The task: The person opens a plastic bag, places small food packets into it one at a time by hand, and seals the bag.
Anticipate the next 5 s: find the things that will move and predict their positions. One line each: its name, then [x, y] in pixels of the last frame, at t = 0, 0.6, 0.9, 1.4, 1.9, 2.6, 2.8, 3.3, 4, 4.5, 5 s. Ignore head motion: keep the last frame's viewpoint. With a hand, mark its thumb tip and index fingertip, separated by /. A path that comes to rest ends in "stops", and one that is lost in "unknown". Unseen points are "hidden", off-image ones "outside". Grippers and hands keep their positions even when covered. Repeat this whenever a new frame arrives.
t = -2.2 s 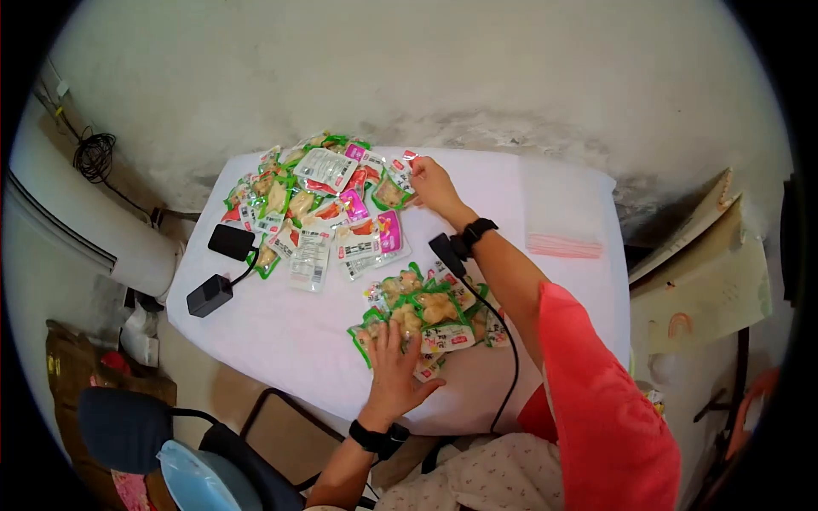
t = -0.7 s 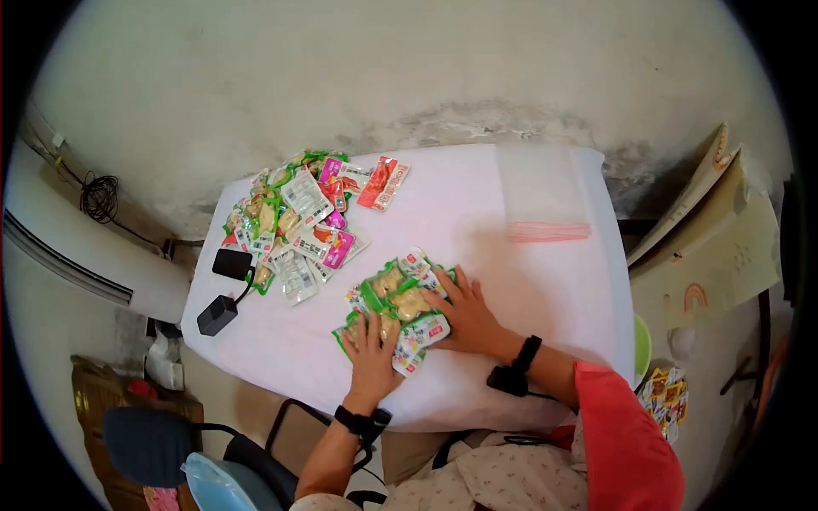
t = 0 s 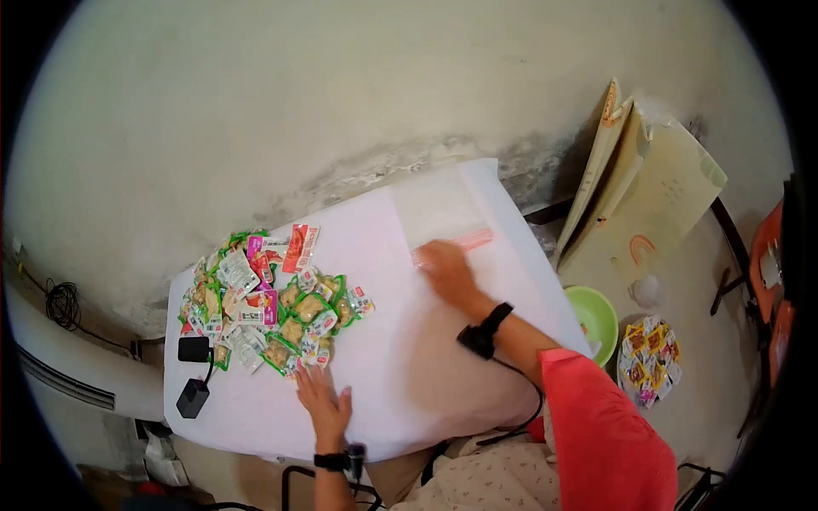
clear zip plastic bag: [441, 212] [437, 214] [442, 214] [429, 286] [420, 296] [421, 293] [428, 296] [428, 307] stops
green snack packet: hidden hidden hidden hidden hidden hidden hidden hidden hidden [312, 355] [328, 360]
green snack packet: hidden hidden hidden hidden hidden hidden hidden [321, 356] [328, 374] [358, 383] [358, 383]
left hand: [347, 388]/[316, 363] [350, 395]/[341, 383] [348, 397]/[341, 384] [441, 374]/[444, 356] [440, 347]/[441, 330] [457, 338]/[443, 305] [461, 324]/[447, 294] [398, 359]/[394, 349] [307, 387]/[310, 374] [326, 376]/[309, 366] [309, 376]/[316, 379]
right hand: [421, 269]/[418, 250] [471, 238]/[468, 238] [471, 233]/[471, 233] [452, 331]/[452, 330] [455, 334]/[454, 331] [467, 325]/[466, 320] [483, 316]/[484, 313] stops

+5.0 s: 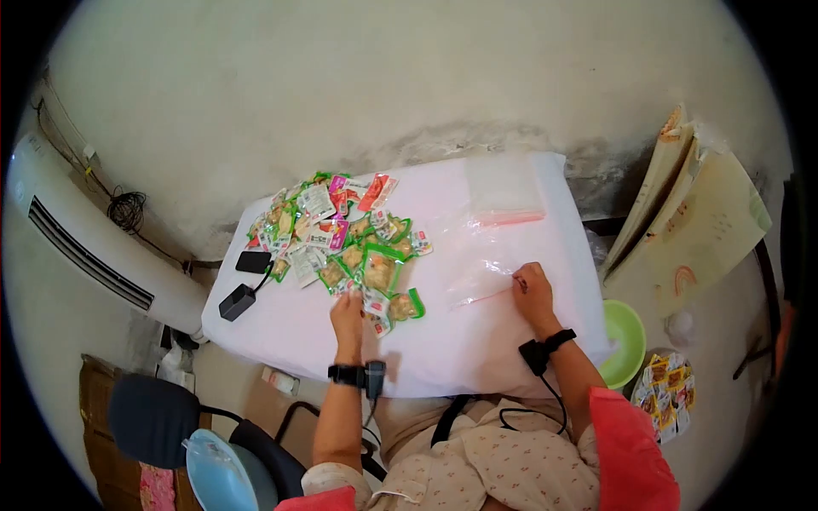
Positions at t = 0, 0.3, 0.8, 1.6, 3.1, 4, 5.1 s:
clear zip plastic bag: [478, 261] [476, 259] [481, 259] [481, 259] [492, 256] [490, 276] [484, 294]
green snack packet: hidden [358, 256] [358, 256] [344, 281] [542, 324] [519, 322] [508, 311]
green snack packet: [380, 275] [423, 326] stops
left hand: [357, 290]/[363, 295] [400, 333]/[403, 334] [364, 293]/[353, 276] [340, 298]/[337, 293] [486, 293]/[482, 290] [480, 321]/[484, 311] [495, 370]/[497, 342]
right hand: [517, 279]/[518, 274] [518, 277]/[519, 274] [523, 273]/[524, 269] [521, 277]/[521, 267] [551, 324]/[547, 316] [530, 327]/[523, 316] [529, 318]/[536, 300]

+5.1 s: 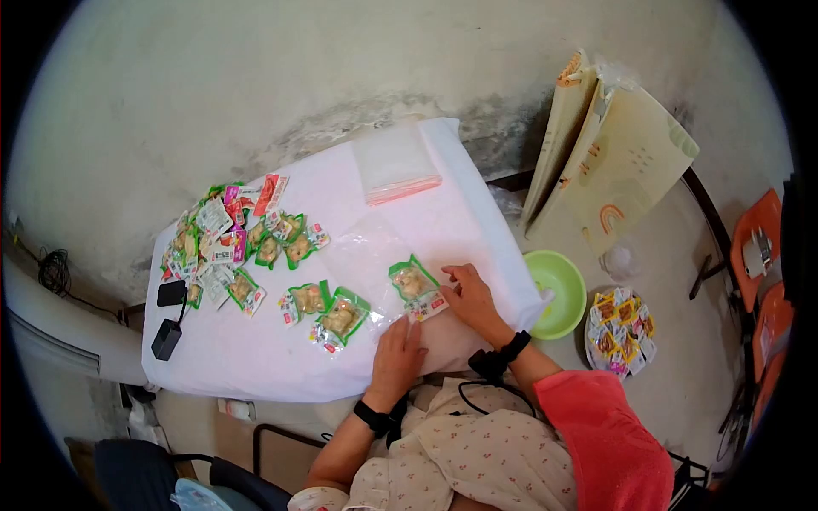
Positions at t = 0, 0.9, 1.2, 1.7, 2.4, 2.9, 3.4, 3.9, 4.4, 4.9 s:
clear zip plastic bag: [386, 275] [404, 256] [403, 264] [395, 272] [397, 270] [394, 269] [394, 275] [402, 277] stops
green snack packet: [417, 286] [414, 258] [417, 263] [417, 263] [416, 266] [403, 241] stops
green snack packet: [340, 321] [340, 321] [340, 321] [340, 321] [340, 321] [340, 321] [340, 321] [343, 323] [354, 338] [457, 339]
left hand: [422, 349]/[415, 320] [425, 293]/[415, 267] [430, 323]/[415, 290] [435, 347]/[430, 317] [436, 353]/[425, 317] [431, 352]/[429, 320] [432, 347]/[434, 324] [340, 331]/[322, 317] [346, 346]/[341, 335] [407, 323]/[400, 310]
right hand: [443, 288]/[445, 268] [441, 296]/[442, 292] [448, 308]/[449, 303] [420, 329]/[412, 310] [429, 310]/[422, 302] [420, 273]/[410, 261] [428, 273]/[416, 258] [411, 348]/[398, 343] [390, 362]/[382, 344] [473, 336]/[464, 336]

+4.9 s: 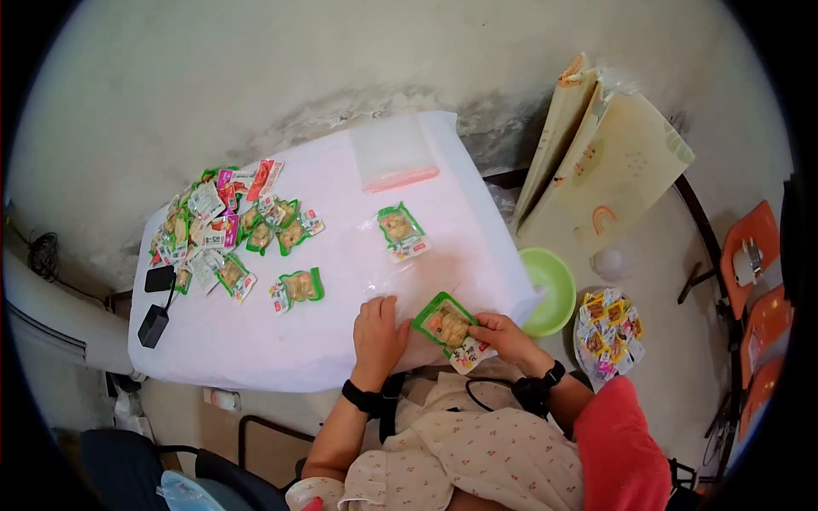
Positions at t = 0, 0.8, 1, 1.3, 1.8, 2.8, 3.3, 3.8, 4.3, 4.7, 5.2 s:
clear zip plastic bag: [400, 262] [393, 263] [392, 264] [392, 262] [389, 260] [401, 257] [404, 256] [396, 254] [395, 253] [395, 250] [391, 243]
green snack packet: [452, 330] [393, 276] [384, 267] [370, 254] [362, 247] [364, 236] stops
green snack packet: [298, 289] [298, 289] [298, 289] [298, 289] [298, 289] [428, 323] [438, 322] [408, 260] [407, 258] [411, 247] [403, 234]
left hand: [402, 313]/[396, 298] [403, 313]/[404, 308] [403, 316]/[402, 310] [402, 314]/[401, 308] [398, 318]/[396, 306] [408, 319]/[400, 296] [404, 298]/[405, 283] [406, 302]/[410, 288] [405, 302]/[408, 290] [407, 297]/[410, 282] [406, 294]/[407, 281]
right hand: [467, 327]/[459, 327] [416, 289]/[410, 278] [422, 297]/[408, 283] [412, 283]/[391, 271] [409, 268]/[386, 263] [436, 330]/[429, 311] [445, 322]/[438, 310] [426, 285]/[423, 276] [411, 305]/[403, 290] [422, 286]/[416, 268] [405, 279]/[405, 253]

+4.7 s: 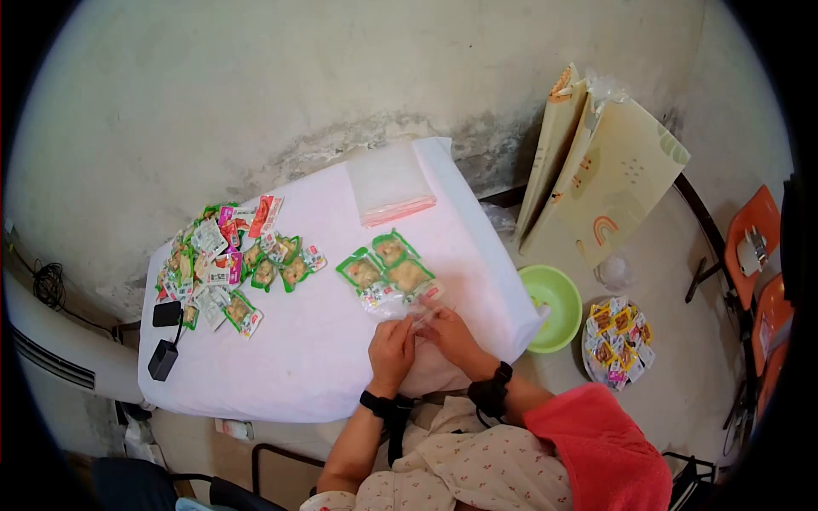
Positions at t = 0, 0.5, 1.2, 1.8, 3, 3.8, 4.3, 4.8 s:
green snack packet: [412, 280] [403, 268] [394, 258] stops
green snack packet: [298, 270] [298, 270] [298, 270] [297, 270] [460, 329] [429, 303] [382, 284] [385, 289]
left hand: [411, 328]/[413, 314] [409, 326]/[409, 313] [406, 324]/[407, 311] [291, 276]/[271, 273] [418, 322]/[422, 319] [419, 312]/[418, 307] [419, 315]/[418, 309] [415, 323]/[413, 313]
right hand: [425, 316]/[419, 299] [408, 310]/[406, 284] [407, 289]/[405, 268] [430, 308]/[423, 293] [481, 327]/[464, 314] [443, 302]/[434, 299] [404, 287]/[400, 287] [448, 306]/[444, 289]

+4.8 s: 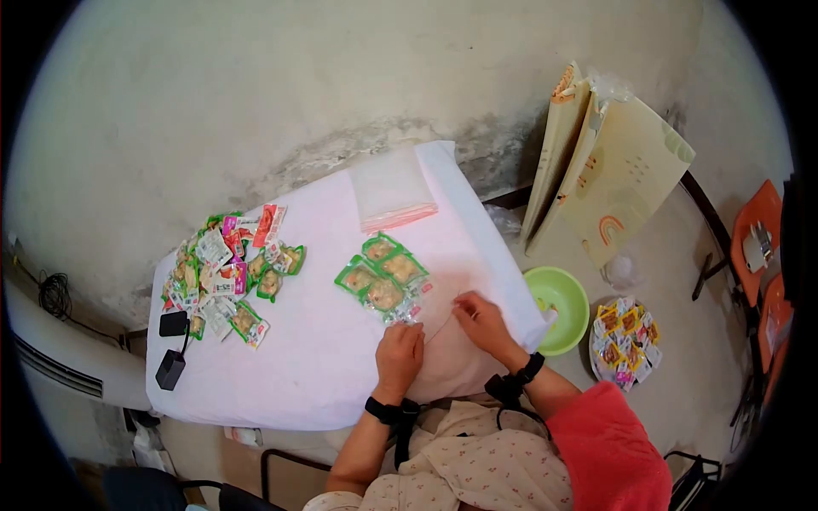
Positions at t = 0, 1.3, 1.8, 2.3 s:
clear zip plastic bag: [399, 291] [392, 310] [406, 325] [410, 324]
left hand: [421, 333]/[418, 323] [319, 304]/[321, 299] [331, 317]/[332, 315] [336, 314]/[336, 313]
right hand: [453, 315]/[450, 298] [431, 257]/[428, 253] [447, 272]/[444, 266] [451, 271]/[451, 266]

